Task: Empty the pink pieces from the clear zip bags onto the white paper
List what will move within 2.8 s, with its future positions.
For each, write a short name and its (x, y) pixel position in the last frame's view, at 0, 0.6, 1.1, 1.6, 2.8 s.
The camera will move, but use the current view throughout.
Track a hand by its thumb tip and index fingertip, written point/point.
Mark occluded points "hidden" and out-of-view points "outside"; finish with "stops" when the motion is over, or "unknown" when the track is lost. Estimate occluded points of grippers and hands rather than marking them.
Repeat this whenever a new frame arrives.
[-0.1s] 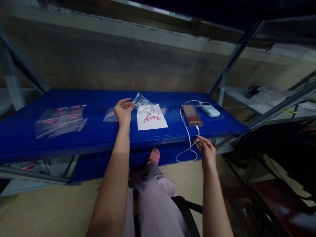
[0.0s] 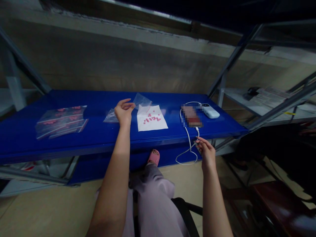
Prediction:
left hand: (135, 105)/(131, 99) (135, 104)/(135, 103) (135, 103)/(133, 100) (135, 102)/(135, 101) (138, 104)/(139, 102)

